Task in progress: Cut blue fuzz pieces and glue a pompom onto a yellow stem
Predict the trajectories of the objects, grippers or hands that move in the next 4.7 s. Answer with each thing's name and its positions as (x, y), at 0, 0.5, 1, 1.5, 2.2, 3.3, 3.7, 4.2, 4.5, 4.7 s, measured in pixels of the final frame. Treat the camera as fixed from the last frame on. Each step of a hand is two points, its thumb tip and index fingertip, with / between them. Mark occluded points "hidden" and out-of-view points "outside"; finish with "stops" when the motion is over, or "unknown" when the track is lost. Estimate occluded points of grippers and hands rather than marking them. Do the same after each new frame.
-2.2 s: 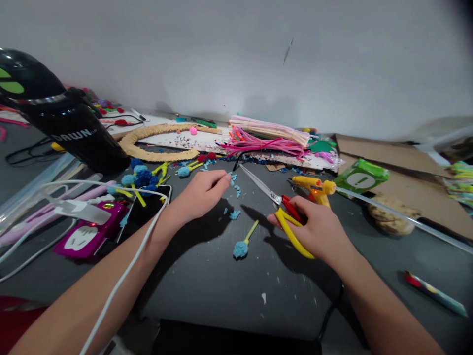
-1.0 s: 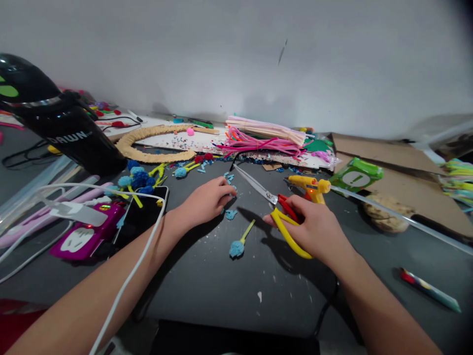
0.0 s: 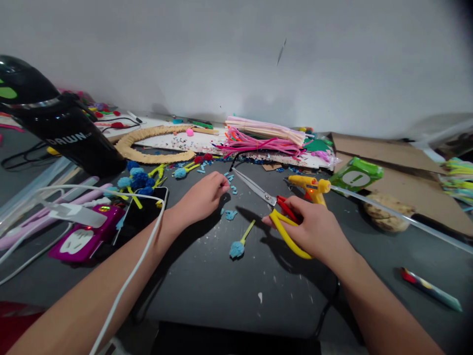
small blue fuzz piece: (228, 184) (230, 180) (226, 176) (223, 173) (225, 174) stops
left hand: (227, 188)/(226, 192) (229, 183)/(231, 181) (229, 174)/(226, 179) (225, 170)/(217, 183) (225, 168)/(217, 186) (225, 168)/(218, 185) (226, 167)/(220, 184) (225, 170)/(218, 184) (227, 174)/(221, 183) (227, 174)/(220, 184)

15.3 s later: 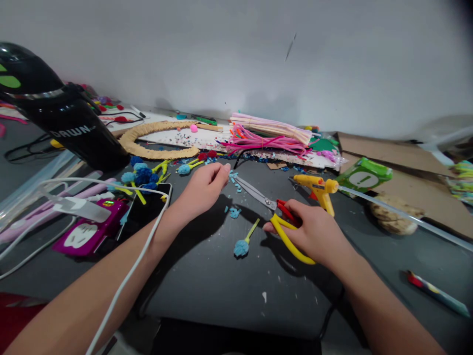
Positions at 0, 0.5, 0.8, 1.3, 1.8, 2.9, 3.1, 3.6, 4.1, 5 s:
small blue fuzz piece: (231, 174) (232, 174) (231, 174) (231, 174) (232, 175) (233, 175) (233, 175) (235, 204) hidden hidden
left hand: (232, 168)/(222, 186) (232, 168)/(222, 187) (231, 166)/(223, 186) (231, 168)/(221, 186) (232, 169)/(223, 186) (233, 169)/(225, 186) (233, 169)/(225, 186) (237, 198)/(218, 208) (229, 193)/(241, 188) (230, 189)/(235, 189)

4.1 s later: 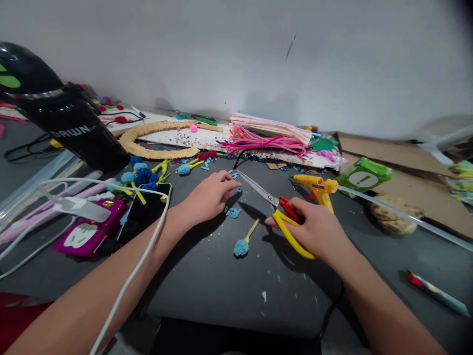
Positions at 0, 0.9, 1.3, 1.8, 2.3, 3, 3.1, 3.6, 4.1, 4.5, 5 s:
small blue fuzz piece: hidden hidden hidden (228, 182) (233, 177) stops
left hand: (229, 193)/(241, 188) (230, 189)/(235, 189) (227, 189)/(233, 188) (225, 183)/(226, 186) (232, 178)/(231, 181) (232, 173)/(231, 181) (231, 172)/(231, 182) (232, 174)/(231, 182) stops

